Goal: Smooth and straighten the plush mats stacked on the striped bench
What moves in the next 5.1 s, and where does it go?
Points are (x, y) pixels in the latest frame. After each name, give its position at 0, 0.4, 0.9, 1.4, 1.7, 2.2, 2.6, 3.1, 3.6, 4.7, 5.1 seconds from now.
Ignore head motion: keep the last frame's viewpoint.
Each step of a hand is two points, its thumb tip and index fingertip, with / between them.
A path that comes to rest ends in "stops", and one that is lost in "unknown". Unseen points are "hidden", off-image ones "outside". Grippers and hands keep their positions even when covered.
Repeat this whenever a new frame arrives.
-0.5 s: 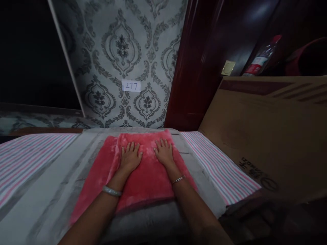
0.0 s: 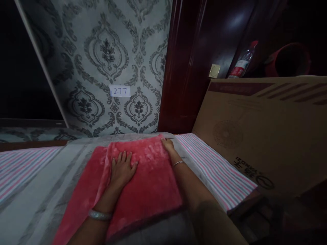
folded pink-red plush mat: (130, 178) (130, 177) (128, 184) (128, 184) (128, 184) (128, 184) (125, 181) (122, 179) (128, 179) (130, 187) (130, 187)
left hand: (135, 162)/(131, 153) (135, 163)/(131, 154) (135, 163)/(131, 154) (131, 152)/(128, 146) (125, 153)/(119, 148) (108, 151)/(106, 149) (108, 148)/(104, 150) (109, 148)/(104, 150) (108, 146)/(104, 148) (111, 214)/(110, 184) (105, 173)/(111, 165)
right hand: (162, 139)/(164, 140) (162, 139)/(163, 141) (150, 147)/(153, 142) (134, 169)/(136, 157) (135, 168)/(136, 157) (107, 186)/(108, 171) (107, 186)/(109, 170) (107, 186)/(109, 170) (108, 186)/(110, 170) (110, 211)/(116, 183) (106, 206)/(109, 182)

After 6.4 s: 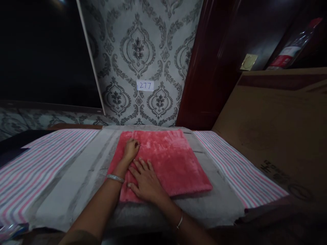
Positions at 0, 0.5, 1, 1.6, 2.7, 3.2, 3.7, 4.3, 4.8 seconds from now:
left hand: (138, 145)/(139, 146) (116, 145)/(115, 147) unknown
right hand: (127, 185)/(128, 167) (127, 185)/(128, 166) (131, 181)/(129, 167) (181, 166)/(176, 164) (189, 163)/(193, 152) (186, 157)/(188, 145) (159, 162)/(159, 150) stops

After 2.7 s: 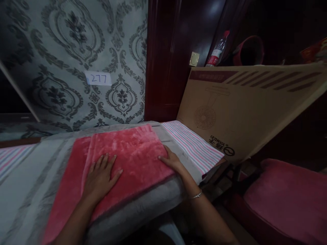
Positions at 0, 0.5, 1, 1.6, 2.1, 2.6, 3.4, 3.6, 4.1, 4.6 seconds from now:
left hand: (120, 170)/(114, 156) (120, 170)/(114, 156) (119, 170)/(112, 158) (116, 143)/(108, 138) (114, 155)/(109, 148) unknown
right hand: (159, 156)/(161, 144) (155, 151)/(156, 140) (128, 165)/(127, 152) (129, 165)/(127, 153) (130, 164)/(130, 152) (126, 175)/(126, 160) (101, 215)/(93, 196) (99, 214)/(91, 200) (83, 224)/(78, 216) (133, 176)/(131, 161)

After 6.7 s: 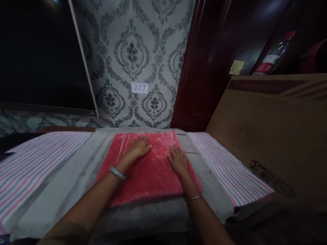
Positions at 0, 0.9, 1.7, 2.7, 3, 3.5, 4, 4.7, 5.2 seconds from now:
left hand: (149, 146)/(146, 138) (143, 142)/(138, 137) (151, 149)/(150, 140) (129, 164)/(126, 154) (133, 163)/(129, 154) (144, 190)/(139, 171) (134, 189)/(130, 172) (170, 178)/(169, 164) (139, 185)/(134, 167)
right hand: (168, 154)/(170, 147) (163, 139)/(165, 134) (163, 140)/(166, 136) (159, 150)/(161, 141) (158, 169)/(160, 157) (158, 169)/(160, 157) (159, 168)/(161, 156) (174, 166)/(171, 155) (175, 166)/(172, 156)

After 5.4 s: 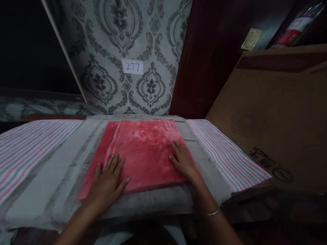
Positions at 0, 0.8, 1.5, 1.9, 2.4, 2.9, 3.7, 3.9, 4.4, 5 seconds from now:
left hand: (128, 175)/(124, 157) (147, 134)/(144, 127) (130, 128)/(126, 123) (130, 128)/(125, 124) (130, 127)/(125, 123) (134, 128)/(131, 124) (129, 156)/(126, 143) (129, 157)/(127, 144) (129, 156)/(127, 143) (141, 165)/(140, 151)
right hand: (170, 153)/(169, 142) (154, 135)/(155, 128) (155, 124)/(156, 118) (160, 126)/(162, 123) (161, 131)/(163, 124) (173, 137)/(171, 131) (155, 146)/(156, 135) (132, 155)/(131, 144) (184, 150)/(185, 143) (144, 166)/(142, 153)

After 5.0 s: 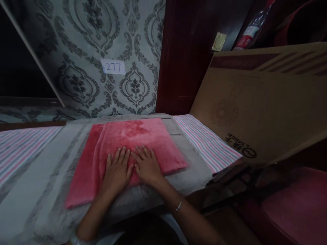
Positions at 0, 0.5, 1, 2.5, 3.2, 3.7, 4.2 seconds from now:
left hand: (131, 164)/(129, 151) (132, 165)/(129, 152) (121, 132)/(120, 127) (120, 137)/(118, 131) (118, 136)/(119, 131) (121, 145)/(121, 134) (124, 162)/(123, 150)
right hand: (134, 164)/(130, 152) (171, 151)/(171, 141) (128, 134)/(124, 126) (160, 124)/(163, 122) (152, 140)/(154, 132) (145, 153)/(144, 141) (168, 157)/(170, 147)

